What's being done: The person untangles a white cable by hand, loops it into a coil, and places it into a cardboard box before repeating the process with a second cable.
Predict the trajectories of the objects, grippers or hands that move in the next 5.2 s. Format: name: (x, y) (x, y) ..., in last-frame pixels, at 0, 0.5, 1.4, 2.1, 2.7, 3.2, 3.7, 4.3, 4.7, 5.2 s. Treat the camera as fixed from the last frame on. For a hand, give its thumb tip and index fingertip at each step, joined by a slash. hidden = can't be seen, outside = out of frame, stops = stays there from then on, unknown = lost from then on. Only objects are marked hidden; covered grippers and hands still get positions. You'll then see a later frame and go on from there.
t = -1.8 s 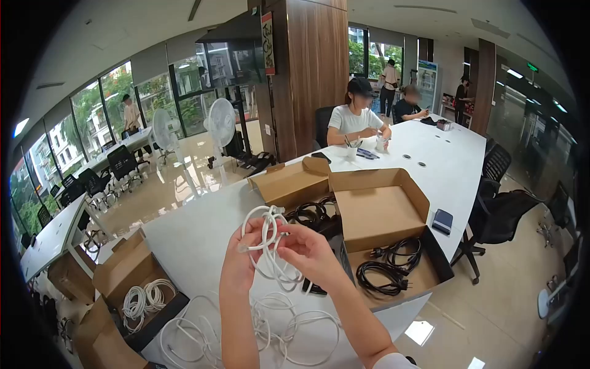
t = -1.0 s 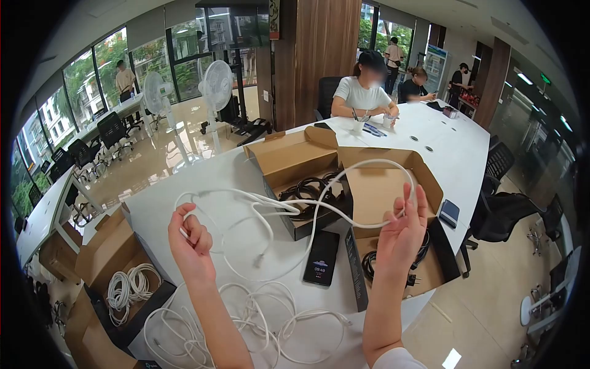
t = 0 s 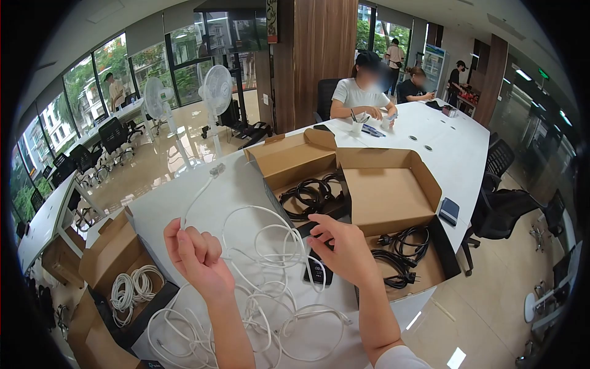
white network cable: (263, 242) (273, 241) (306, 245) (309, 243) (299, 251) (301, 252) (303, 245) (276, 244) (263, 250) (290, 266)
left hand: (179, 235)/(182, 219) (224, 230)/(232, 221) (254, 244)/(245, 239) (299, 263)/(296, 253) (282, 256)/(290, 241) (272, 248)/(274, 230) (258, 259)/(252, 248) (204, 245)/(199, 211) (162, 265)/(151, 222) (281, 283)/(282, 254)
right hand: (313, 242)/(313, 218) (304, 243)/(316, 202) (354, 224)/(339, 230) (309, 235)/(293, 236) (300, 244)/(297, 254) (309, 246)/(291, 244) (342, 235)/(318, 233) (324, 238)/(303, 227) (322, 239)/(311, 217) (307, 258)/(311, 213)

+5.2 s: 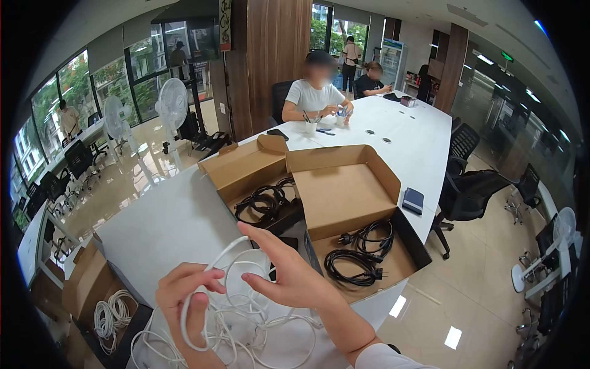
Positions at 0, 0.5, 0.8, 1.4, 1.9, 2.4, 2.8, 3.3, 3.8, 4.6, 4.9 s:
white network cable: (226, 281) (256, 262) (282, 259) (257, 264) (232, 259) (222, 255) (227, 299) (241, 287) (233, 284) (235, 280) (237, 277)
left hand: (210, 300)/(215, 270) (208, 298)/(223, 262) (257, 328)/(264, 282) (245, 289)/(265, 282) (200, 286)/(204, 256) (193, 291)/(204, 286) (241, 279)/(245, 270) (228, 270)/(235, 254) (214, 261)/(218, 255) (209, 261)/(226, 257) (185, 253)/(207, 249)
right hand: (247, 272)/(244, 226) (301, 220)/(285, 222) (330, 212)/(312, 211) (288, 228)/(274, 210) (254, 255)/(261, 207) (253, 251)/(249, 221) (250, 260)/(251, 245) (243, 279)/(236, 242) (250, 287)/(233, 247) (251, 256)/(249, 246) (247, 260)/(248, 268)

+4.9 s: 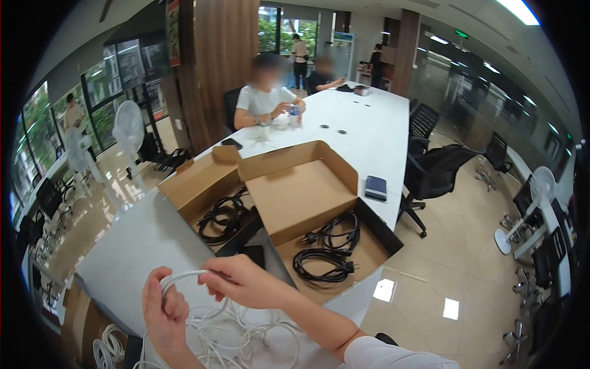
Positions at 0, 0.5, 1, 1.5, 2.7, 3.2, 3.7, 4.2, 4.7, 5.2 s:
white network cable: (198, 295) (214, 301) (193, 296) (179, 279) (181, 274) (157, 274) (199, 267) (205, 281) (201, 278) (193, 283)
left hand: (147, 279)/(166, 272) (181, 291)/(207, 298) (145, 287)/(166, 305) (130, 283)/(148, 284) (150, 285)/(172, 298) (122, 292)/(141, 301) (171, 276)/(187, 282) (170, 271)/(193, 272) (170, 269)/(188, 277) (152, 275)/(171, 273)
right hand: (202, 277)/(207, 285) (210, 282)/(210, 284) (210, 284)/(203, 263) (203, 273)/(198, 274) (202, 262)/(192, 243) (193, 267)/(187, 259) (208, 249)/(202, 258) (199, 280)/(197, 280) (198, 275)/(198, 261) (200, 261)/(199, 235)

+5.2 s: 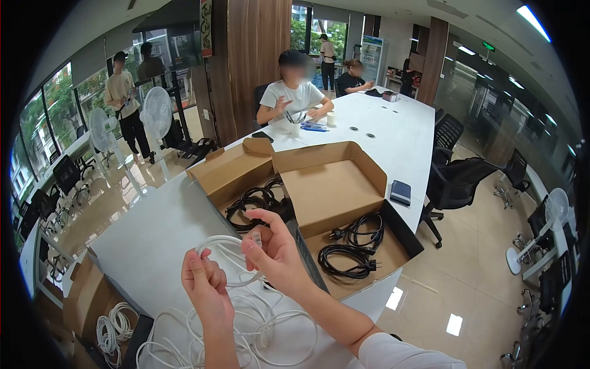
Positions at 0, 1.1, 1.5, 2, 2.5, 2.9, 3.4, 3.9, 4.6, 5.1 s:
white network cable: (232, 263) (256, 239) (277, 221) (264, 227) (252, 235) (245, 248) (236, 233) (204, 270) (209, 239) (254, 222)
left hand: (188, 252)/(208, 252) (232, 246)/(230, 230) (222, 250)/(212, 232) (127, 254)/(127, 234) (135, 256)/(134, 244) (132, 257)/(124, 245) (168, 255)/(156, 247) (152, 269)/(155, 283) (267, 284)/(260, 285) (234, 262)/(222, 255)
right hand: (246, 241)/(246, 217) (292, 210)/(282, 232) (332, 195)/(316, 208) (369, 192)/(354, 199) (381, 195)/(365, 201) (375, 197)/(358, 205) (335, 195)/(316, 211) (239, 289)/(245, 284) (237, 249)/(234, 242) (255, 230)/(248, 228)

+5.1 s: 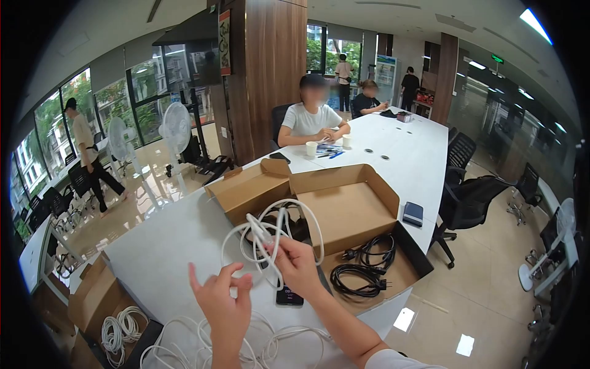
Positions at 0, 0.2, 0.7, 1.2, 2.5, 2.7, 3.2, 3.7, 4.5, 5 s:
white network cable: (272, 240) (256, 260) (276, 250) (265, 275) (238, 276) (223, 287) (239, 290) (275, 292) (269, 294) (267, 305)
left hand: (252, 274)/(241, 268) (257, 276)/(250, 269) (270, 327)/(257, 304) (258, 302)/(194, 256) (129, 275)/(136, 262) (116, 282)/(121, 266) (185, 272)/(197, 264) (231, 296)/(253, 297) (263, 286)/(262, 266) (249, 283)/(251, 305)
right hand: (273, 247)/(266, 245) (265, 254)/(258, 251) (300, 231)/(277, 232) (267, 273)/(254, 282) (282, 286)/(277, 283) (284, 305)/(280, 301) (284, 318)/(274, 273) (281, 285)/(264, 278) (263, 285)/(261, 284) (268, 283)/(274, 275)

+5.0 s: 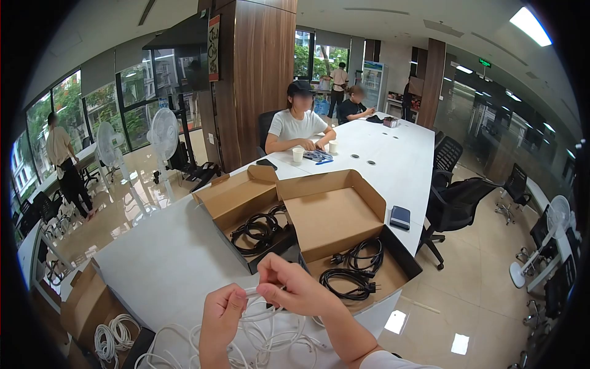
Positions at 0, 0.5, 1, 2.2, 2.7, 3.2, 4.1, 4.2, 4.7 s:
white network cable: (258, 309) (244, 292) (240, 284) (316, 236) (266, 276) (236, 276) (252, 298) (255, 297) (262, 285)
left hand: (239, 288)/(242, 310) (182, 276)/(202, 299) (192, 272)/(211, 288) (246, 279)/(249, 284) (203, 267)/(235, 267) (197, 267)/(212, 259) (229, 279)/(247, 281) (230, 276)/(244, 277) (237, 282)/(246, 281)
right hand: (258, 287)/(264, 280) (262, 279)/(261, 288) (258, 262)/(248, 273) (360, 225)/(348, 243) (303, 297)/(299, 290) (236, 299)/(254, 301) (257, 305)/(241, 287) (252, 297)/(243, 286) (274, 257)/(278, 276)

